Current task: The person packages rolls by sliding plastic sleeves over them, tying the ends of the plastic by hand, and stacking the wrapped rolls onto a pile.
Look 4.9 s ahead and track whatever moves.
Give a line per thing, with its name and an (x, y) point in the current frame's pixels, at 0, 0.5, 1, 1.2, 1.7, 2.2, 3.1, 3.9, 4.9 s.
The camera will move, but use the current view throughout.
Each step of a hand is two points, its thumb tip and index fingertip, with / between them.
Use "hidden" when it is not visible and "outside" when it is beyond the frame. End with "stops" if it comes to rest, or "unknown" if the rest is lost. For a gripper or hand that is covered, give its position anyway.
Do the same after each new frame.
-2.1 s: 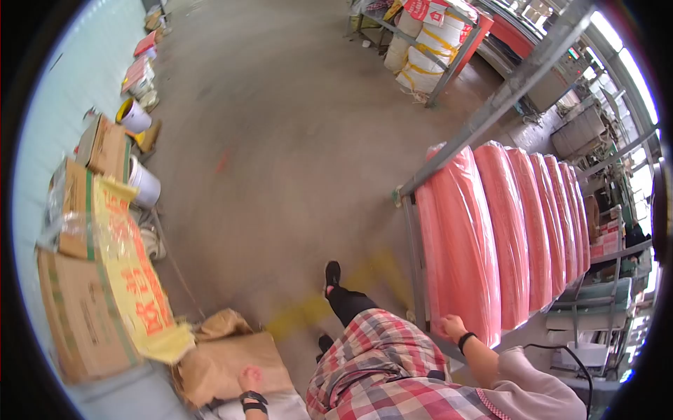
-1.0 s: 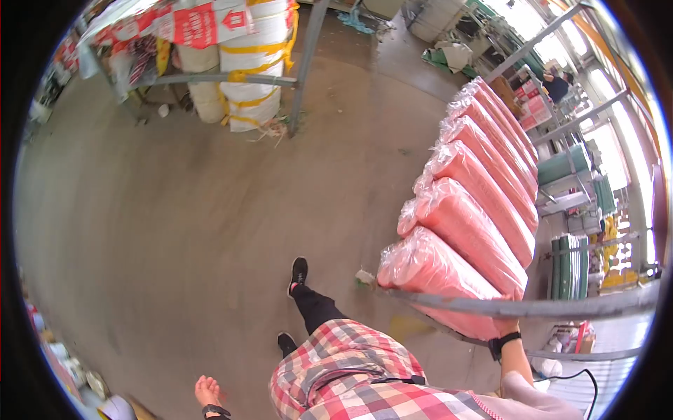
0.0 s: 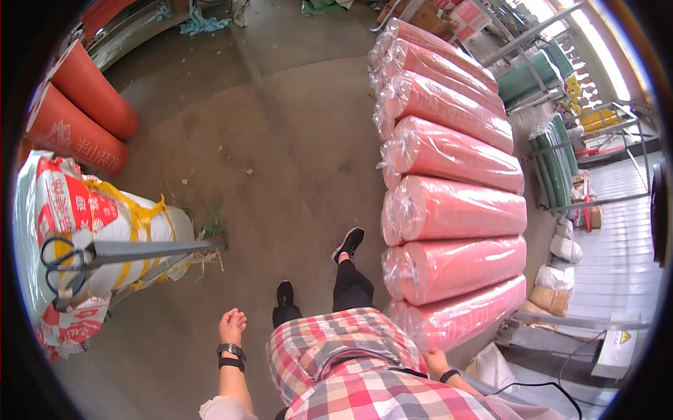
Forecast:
left hand: (236, 314)/(237, 311) (281, 272)/(281, 270) (253, 225)/(255, 227) (266, 225)/(267, 227) (274, 203)/(275, 207) (255, 218)/(256, 221) (255, 197)/(257, 201) (268, 115)/(269, 121) (258, 89)/(258, 94)
right hand: (423, 354)/(423, 352) (419, 206)/(429, 187) (423, 197)/(429, 183) (424, 196)/(429, 183) (424, 198)/(426, 185) (424, 196)/(426, 183) (424, 196)/(426, 191) (405, 90)/(420, 77) (410, 91)/(421, 80)

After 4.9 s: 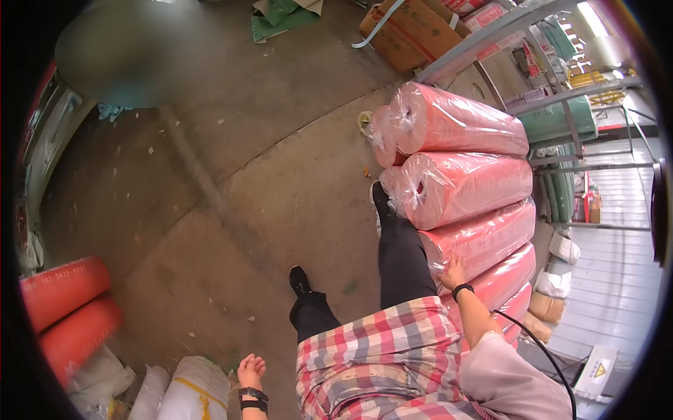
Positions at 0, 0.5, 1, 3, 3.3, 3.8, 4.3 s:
left hand: (252, 358)/(253, 356) (261, 377)/(263, 375) (255, 305)/(257, 304) unknown
right hand: (439, 275)/(456, 249) (438, 274)/(453, 251) (517, 34)/(531, 45) unknown

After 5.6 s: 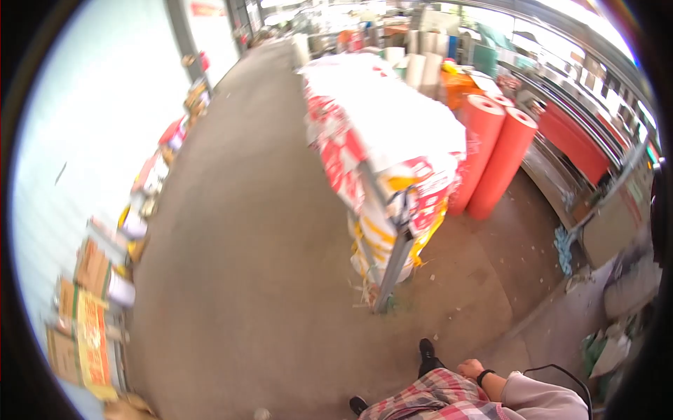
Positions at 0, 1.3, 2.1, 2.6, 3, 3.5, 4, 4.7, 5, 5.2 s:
red sheet roll: (503, 163) (503, 163) (503, 163) (503, 163) (503, 163) (503, 163) (503, 163) (522, 192) (523, 203) (521, 203)
clear plastic sleeve: (384, 110) (405, 123) (491, 116) (533, 136) (541, 140) (547, 150) (516, 150) (546, 160) (546, 169) (542, 179)
left hand: (352, 414)/(349, 414) (427, 73)/(429, 75) (531, 117)/(529, 119) (531, 112)/(529, 112) (544, 137)/(544, 135) (539, 126)/(538, 130) (505, 123)/(503, 127) (538, 136)/(537, 139) (533, 143)/(534, 145) (529, 148)/(529, 151)
right hand: (459, 365)/(461, 368) (496, 156)/(492, 160) (538, 132)/(536, 135) (572, 140)/(573, 143) (573, 119)/(574, 121) (564, 122)/(562, 123) (530, 117)/(528, 119) (544, 125)/(538, 124) (537, 135)/(535, 136) (549, 138)/(547, 142)

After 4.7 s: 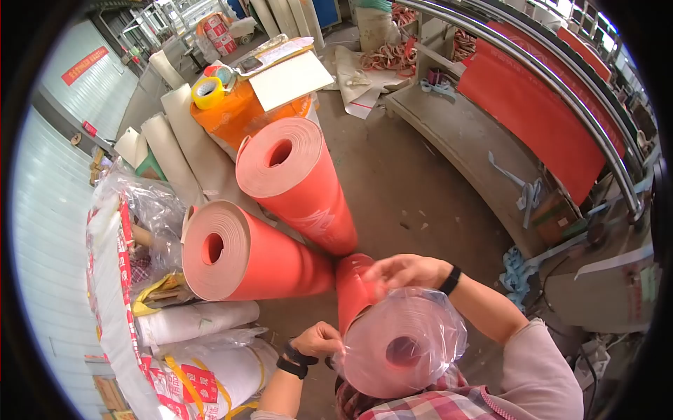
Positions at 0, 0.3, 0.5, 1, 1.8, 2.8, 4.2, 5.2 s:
clear plastic sleeve: (404, 338) (409, 339) (402, 342) (388, 321) (394, 337) (399, 345) (399, 349) (394, 337)
left hand: (342, 345)/(337, 352) (346, 326)/(350, 334) (338, 332)/(342, 337) (318, 317)/(322, 323) (339, 346)/(344, 347) (359, 285)/(354, 285) (351, 293)/(349, 299) (354, 337)/(358, 336)
right hand: (388, 285)/(367, 277) (384, 273)/(378, 273) (428, 287)/(422, 286) (421, 260)/(419, 267) (415, 282)/(417, 287) (408, 300)/(411, 310) (409, 299)/(412, 310) (394, 281)/(397, 289)

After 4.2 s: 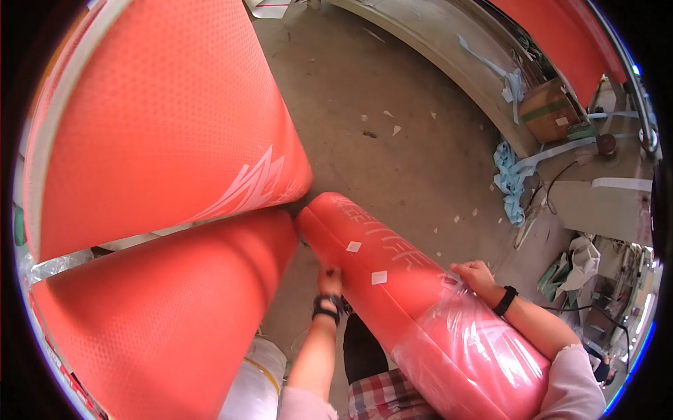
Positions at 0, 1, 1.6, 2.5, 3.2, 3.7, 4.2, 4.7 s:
red sheet roll: (415, 304) (403, 288) (466, 261) hidden outside stops
clear plastic sleeve: (468, 352) (423, 304) (491, 320) hidden hidden hidden hidden hidden
left hand: (342, 265)/(341, 273) (364, 314)/(368, 310) (416, 300)/(425, 293) unknown
right hand: (454, 266)/(465, 283) (398, 226)/(405, 236) (538, 245)/(537, 263) unknown

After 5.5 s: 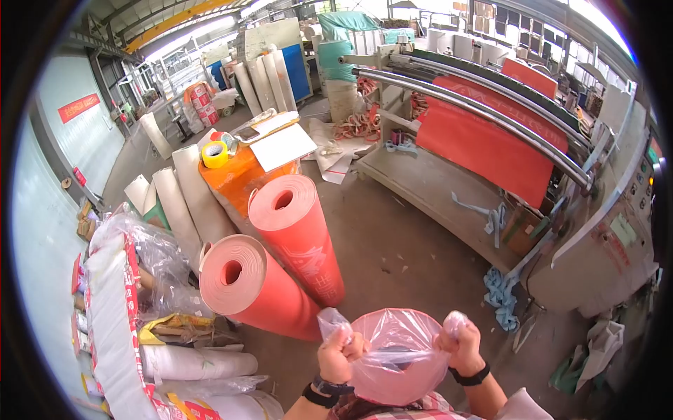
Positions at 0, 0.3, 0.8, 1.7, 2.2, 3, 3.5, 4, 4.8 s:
left hand: (342, 329)/(350, 343) (408, 333)/(400, 321) (406, 342)/(397, 311) (393, 340)/(407, 333) (393, 332)/(399, 327) (394, 364)/(393, 362) (409, 367)/(408, 364) (401, 348)/(403, 340) (401, 341)/(398, 338)
right hand: (455, 323)/(450, 330) (410, 346)/(420, 313) (412, 347)/(406, 339) (408, 356)/(401, 346) (405, 368)/(404, 355) (406, 330)/(405, 336) (408, 358)/(402, 359) (412, 346)/(403, 351) (415, 348)/(414, 353)

